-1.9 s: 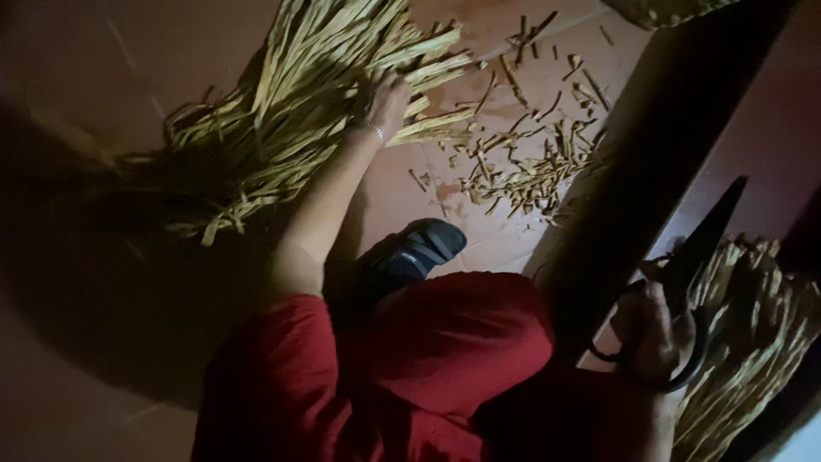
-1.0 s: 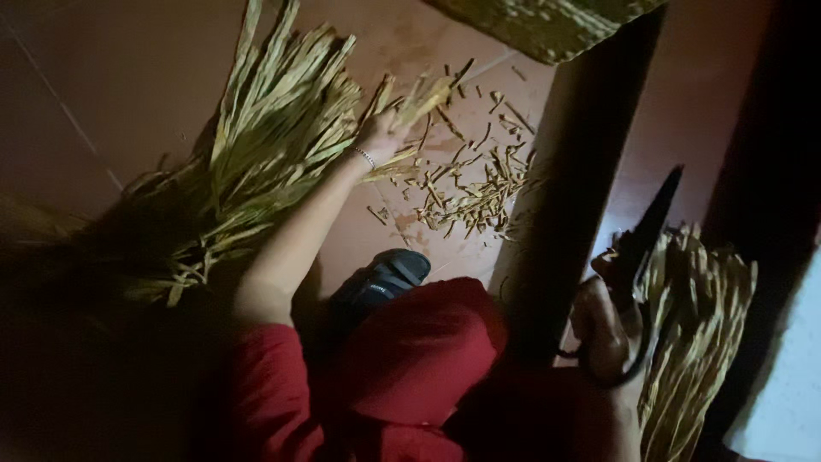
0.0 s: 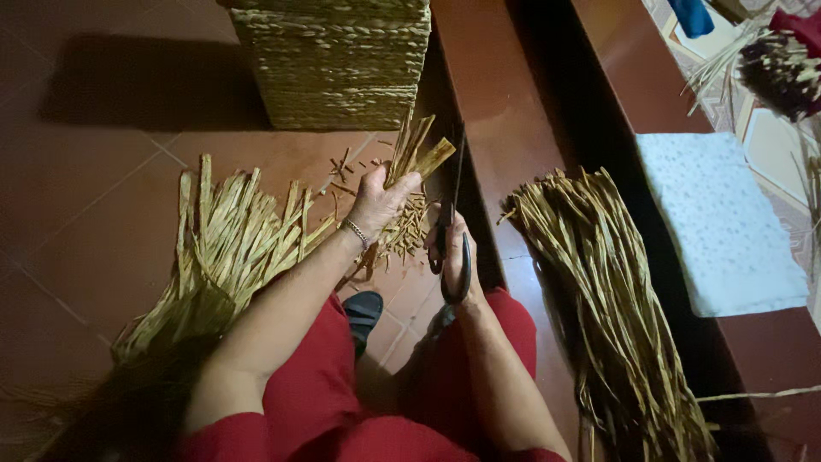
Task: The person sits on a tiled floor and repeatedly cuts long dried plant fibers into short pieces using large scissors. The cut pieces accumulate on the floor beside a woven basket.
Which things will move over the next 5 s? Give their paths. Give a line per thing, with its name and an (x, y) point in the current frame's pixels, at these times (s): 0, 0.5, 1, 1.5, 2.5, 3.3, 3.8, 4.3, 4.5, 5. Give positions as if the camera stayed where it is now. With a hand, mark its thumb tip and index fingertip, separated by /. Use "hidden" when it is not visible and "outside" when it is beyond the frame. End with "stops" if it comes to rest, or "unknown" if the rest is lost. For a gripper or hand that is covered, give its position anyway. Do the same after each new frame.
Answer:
large black scissors: (453, 216) (456, 213) (451, 214) (462, 221) (481, 211) (482, 211) (449, 219) (446, 221) (455, 223) (489, 218)
small bunch of dried fiber strips: (385, 199) (385, 200) (385, 199) (389, 202) (416, 216) (399, 217) (390, 209) (389, 213) (393, 215) (429, 233)
left hand: (417, 177)/(414, 180) (417, 178)/(410, 184) (416, 178)/(410, 183) (416, 180)/(413, 180) (433, 204)/(434, 179) (427, 203)/(418, 184) (417, 190)/(416, 192) (418, 192)/(417, 196) (419, 193)/(420, 197) (439, 223)/(442, 209)
right hand: (463, 224)/(436, 208) (454, 219)/(440, 210) (450, 219)/(443, 206) (463, 218)/(449, 237) (452, 210)/(463, 200) (468, 214)/(465, 207) (460, 224)/(430, 221) (449, 227)/(434, 232) (456, 226)/(445, 247) (455, 216)/(477, 202)

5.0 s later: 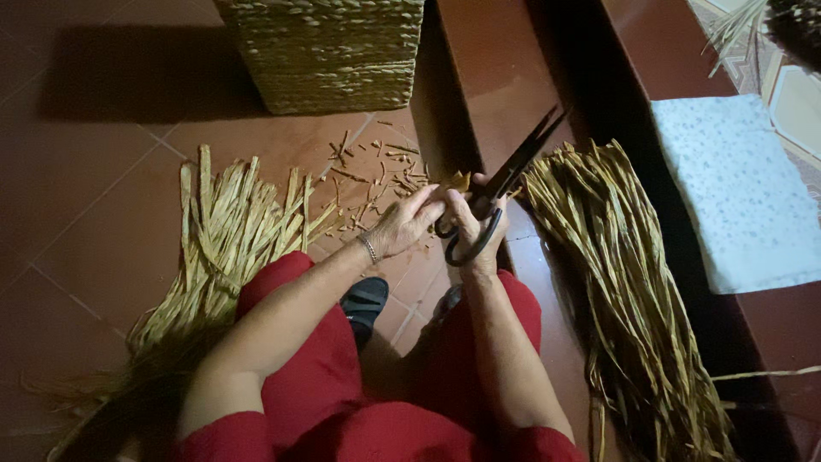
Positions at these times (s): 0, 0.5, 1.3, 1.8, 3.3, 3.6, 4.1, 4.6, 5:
large black scissors: (489, 195) (488, 195) (486, 193) (479, 189) (562, 249) (613, 278) (633, 296) (616, 287) (568, 284)
small bunch of dried fiber strips: (427, 214) (418, 213) (428, 209) (426, 198) (426, 217) (439, 227) (421, 209) (394, 206) (376, 242)
left hand: (437, 203)/(440, 188) (431, 193)/(440, 194) (438, 207)/(448, 186) (441, 197)/(450, 180) (343, 165)/(360, 172) (319, 156)/(336, 161) (284, 111)/(298, 113) (214, 86)/(238, 86) (247, 78)/(259, 72)
right hand: (452, 195)/(476, 179) (452, 200)/(475, 181) (448, 198)/(470, 178) (448, 193)/(461, 190) (534, 244)/(544, 236) (578, 272)/(579, 267) (592, 294)/(595, 282) (584, 281)/(593, 283) (569, 273)/(557, 270)

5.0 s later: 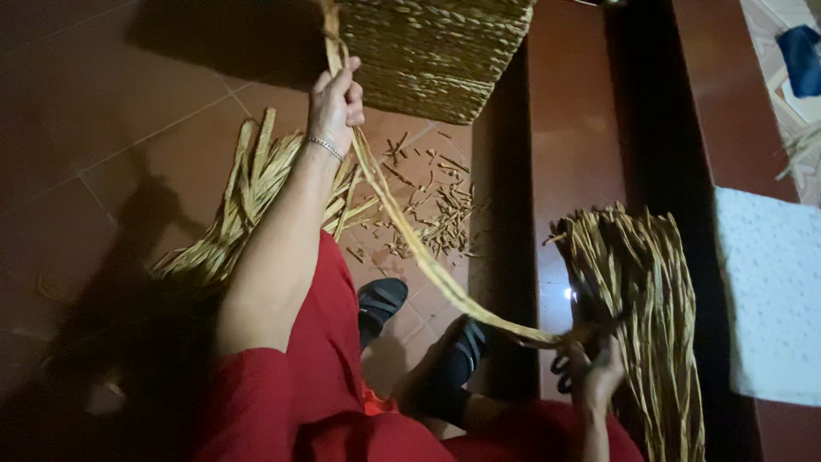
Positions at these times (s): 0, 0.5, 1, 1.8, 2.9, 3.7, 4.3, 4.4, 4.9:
large black scissors: (590, 346) (519, 290) (520, 286) (531, 283) (556, 279) (562, 287) (567, 275) (567, 277) (601, 281)
small bunch of dried fiber strips: (417, 250) (416, 238) (445, 238) (449, 241) (443, 248) (436, 248) (473, 274) (477, 274) (491, 281)
left hand: (348, 62)/(359, 60) (467, 157)/(462, 154) (497, 205)/(499, 201) (504, 199)/(503, 219) (502, 227)/(495, 248) (489, 220)/(484, 250) (511, 257)/(531, 242) (512, 260)/(533, 246) (526, 271)/(541, 246)
right hand: (595, 336)/(583, 329) (501, 304)/(524, 290) (518, 293)/(519, 269) (546, 290)/(509, 274) (568, 296)/(533, 275) (572, 298)/(540, 286) (530, 266)/(549, 255) (532, 266)/(550, 258) (562, 267)/(589, 253)

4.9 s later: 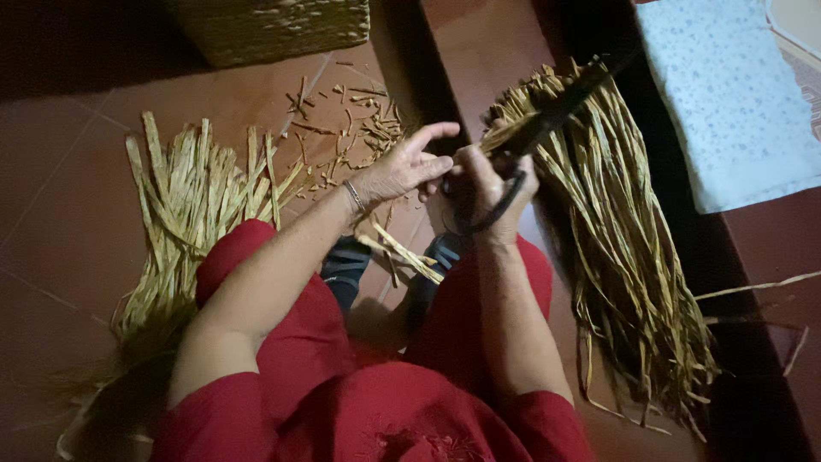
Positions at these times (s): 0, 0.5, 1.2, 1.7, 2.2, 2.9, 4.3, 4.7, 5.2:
large black scissors: (520, 146) (754, 160) outside outside outside (663, 221) (419, 110) (426, 113) (492, 96)
small bunch of dried fiber strips: (417, 193) (525, 159) (676, 228) (646, 265) hidden hidden hidden hidden hidden
small bunch of dried fiber strips: hidden hidden hidden hidden hidden (244, 213) (253, 233) (331, 137) (447, 116)
left hand: (447, 167)/(457, 135) (387, 200)/(388, 193) (568, 82)/(563, 86) (593, 164)/(597, 163) (561, 169)/(588, 138) (274, 176)/(273, 172) (282, 202)/(279, 201) (346, 117)/(352, 101) (416, 147)/(443, 104)
right hand: (475, 148)/(501, 121) (725, 129)/(773, 106) outside outside outside (681, 222)/(649, 211) (408, 119)/(399, 110) (404, 116)/(408, 108) (457, 104)/(472, 93)

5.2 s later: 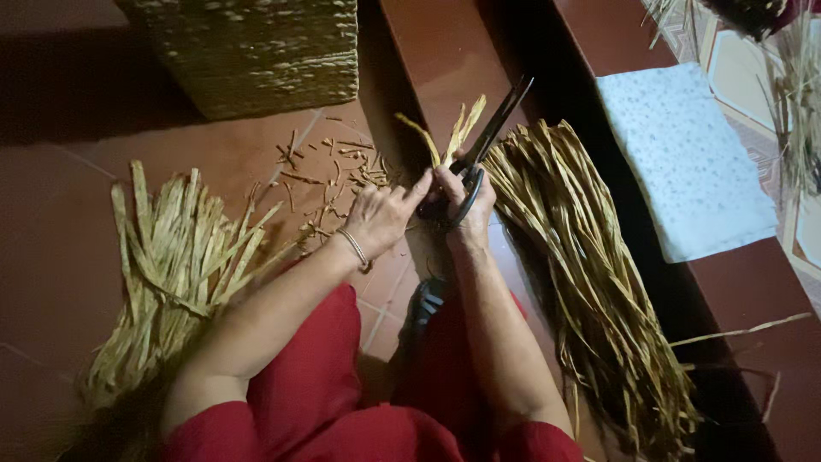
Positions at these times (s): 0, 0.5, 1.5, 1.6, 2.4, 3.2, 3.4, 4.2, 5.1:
large black scissors: (471, 164) (450, 165) (406, 206) (396, 214) (400, 206) (403, 204) (419, 196) (407, 197) (403, 200)
small bunch of dried fiber strips: (430, 180) (412, 212) (352, 192) (355, 197) (354, 208) (351, 213) (351, 221) (340, 229) (345, 230)
left hand: (401, 206)/(426, 169) (395, 174)/(411, 186) (352, 145)/(356, 144) (356, 149)/(362, 147) (370, 158)/(369, 160) (372, 162)/(373, 168) (379, 169)/(378, 173) (364, 164)/(367, 171) (358, 164)/(374, 167)
right hand: (439, 171)/(452, 160) (421, 190)/(433, 176) (402, 211)/(390, 211) (399, 218)/(387, 205) (401, 216)/(388, 207) (403, 210)/(391, 224) (421, 202)/(406, 225) (410, 205)/(394, 194) (412, 201)/(386, 203)

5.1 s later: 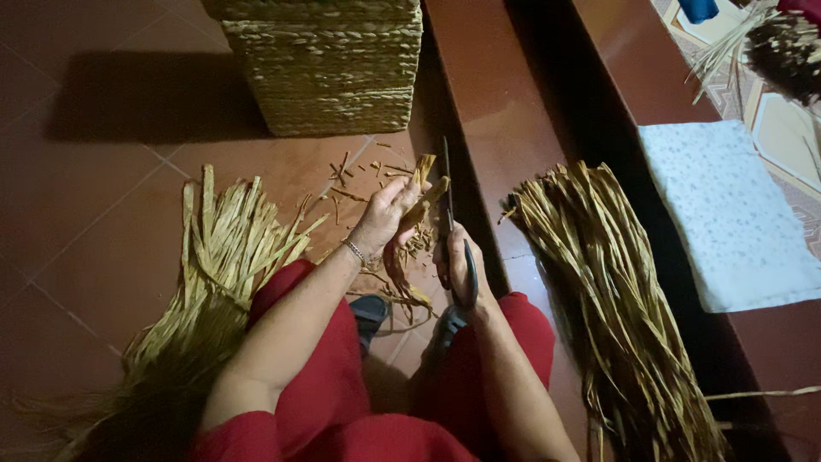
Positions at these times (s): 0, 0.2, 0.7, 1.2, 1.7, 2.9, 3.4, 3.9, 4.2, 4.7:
large black scissors: (450, 225) (446, 226) (451, 225) (473, 225) (502, 221) (494, 203) (483, 195) (494, 198) (497, 210) (476, 240)
small bunch of dried fiber strips: (394, 246) (392, 246) (393, 248) (400, 249) (411, 261) (411, 255) (403, 254) (412, 249) (414, 253) (375, 220)
left hand: (414, 187)/(427, 191) (416, 187)/(422, 196) (421, 192)/(424, 205) (428, 198)/(433, 200) (440, 223)/(446, 221) (449, 206)/(455, 205) (448, 201)/(453, 213) (438, 199)/(434, 208) (428, 217)/(441, 235) (343, 160)/(356, 170)
right hand: (460, 226)/(433, 225) (456, 231)/(434, 221) (455, 233)/(441, 242) (438, 233)/(457, 214) (463, 225)/(489, 202) (455, 206)/(484, 187) (448, 209)/(468, 183) (463, 201)/(487, 185) (471, 205)/(494, 182) (452, 269)/(458, 241)

